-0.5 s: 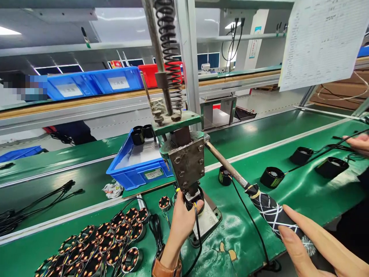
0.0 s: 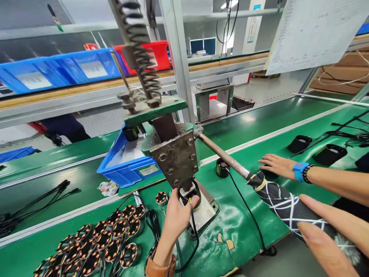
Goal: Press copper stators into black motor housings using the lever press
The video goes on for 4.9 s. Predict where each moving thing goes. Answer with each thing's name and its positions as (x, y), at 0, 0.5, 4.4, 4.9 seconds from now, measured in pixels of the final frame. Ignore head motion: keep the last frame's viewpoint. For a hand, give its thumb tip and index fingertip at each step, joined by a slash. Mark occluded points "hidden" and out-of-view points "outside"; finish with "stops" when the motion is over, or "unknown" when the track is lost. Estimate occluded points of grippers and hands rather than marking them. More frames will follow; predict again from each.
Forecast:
press lever with black wrapped handle: (297, 214) (276, 217) hidden hidden
left hand: (196, 194)/(187, 184) (197, 195)/(188, 184) outside unknown
right hand: (278, 164)/(257, 171) (285, 229)/(285, 214) outside outside

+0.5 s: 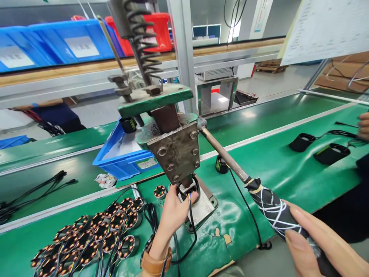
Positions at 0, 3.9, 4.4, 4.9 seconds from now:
press lever with black wrapped handle: (284, 220) hidden hidden outside
black motor housing with stator and cable: (188, 189) hidden hidden (276, 173)
black motor housing with stator and cable: hidden outside outside (172, 235)
left hand: (197, 192)/(188, 180) outside unknown
right hand: (290, 231)/(292, 217) outside outside (159, 260)/(169, 215)

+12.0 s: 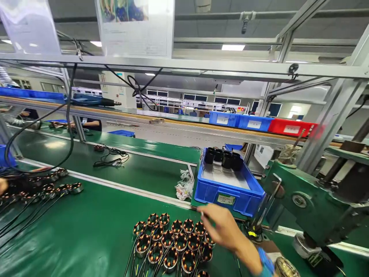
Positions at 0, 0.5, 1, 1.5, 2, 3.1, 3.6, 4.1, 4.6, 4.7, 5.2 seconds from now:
black motor housing with green label: hidden hidden (222, 150) outside outside outside outside stops
copper stator with cable: hidden hidden (230, 233) (231, 242) (232, 250) outside outside stops
black motor housing with green label: hidden hidden hidden (249, 165) (249, 165) (249, 165) (235, 160) (230, 152) outside outside hidden
copper stator with cable: (202, 274) (202, 274) (202, 274) (202, 274) (202, 274) (202, 274) (202, 274) (202, 274) (202, 274) (202, 274) outside

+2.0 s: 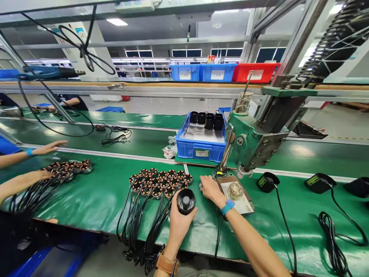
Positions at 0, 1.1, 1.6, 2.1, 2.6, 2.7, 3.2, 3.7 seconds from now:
black motor housing with green label: (186, 202) (209, 205) (209, 202) stops
copper stator with cable: (202, 185) (206, 204) (210, 201) stops
black motor housing with green label: (219, 122) (219, 122) (212, 121) (204, 113) (151, 231) (129, 253) outside (117, 259)
copper stator with cable: (179, 202) (179, 202) (179, 202) (179, 202) (179, 202) (179, 202) (185, 220) outside
left hand: (194, 208)/(181, 192) (212, 206)/(205, 195) unknown
right hand: (202, 187)/(202, 180) (206, 191)/(205, 181) (199, 121)/(204, 119) (200, 114)/(201, 116) (150, 243)/(148, 240) (164, 232)/(161, 219) (177, 224)/(180, 225) outside

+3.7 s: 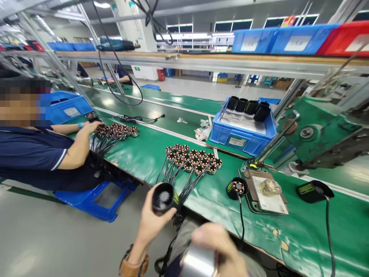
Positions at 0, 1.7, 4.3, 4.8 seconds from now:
black motor housing with green label: (165, 199) (222, 172) (271, 178) (278, 176)
copper stator with cable: (199, 262) (211, 168) (273, 178) (280, 176)
left hand: (174, 206)/(161, 186) (235, 179)/(215, 156) (287, 187)/(275, 169) (301, 183)/(287, 169)
right hand: (190, 273)/(196, 250) (222, 221)/(220, 208) unknown

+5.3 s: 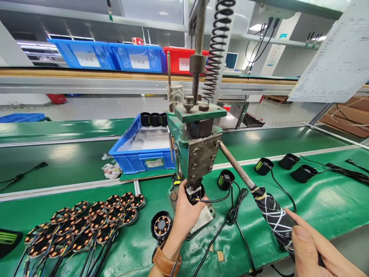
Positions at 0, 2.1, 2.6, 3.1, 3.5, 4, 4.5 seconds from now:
press lever with black wrapped handle: (280, 223) (249, 8) stops
black motor housing with green label: (162, 226) (162, 226) (163, 229) (167, 217) (186, 207) (195, 196) (195, 196)
copper stator with cable: (163, 226) (163, 226) (163, 228) (167, 216) (186, 207) (195, 196) (195, 196)
black motor housing with green label: (194, 192) (249, 172) stops
left hand: (205, 196)/(193, 181) (254, 212)/(252, 191) (168, 239)/(159, 211) (180, 224)/(163, 200) (198, 211)/(184, 193) (203, 201)/(191, 184) (199, 199)/(193, 183)

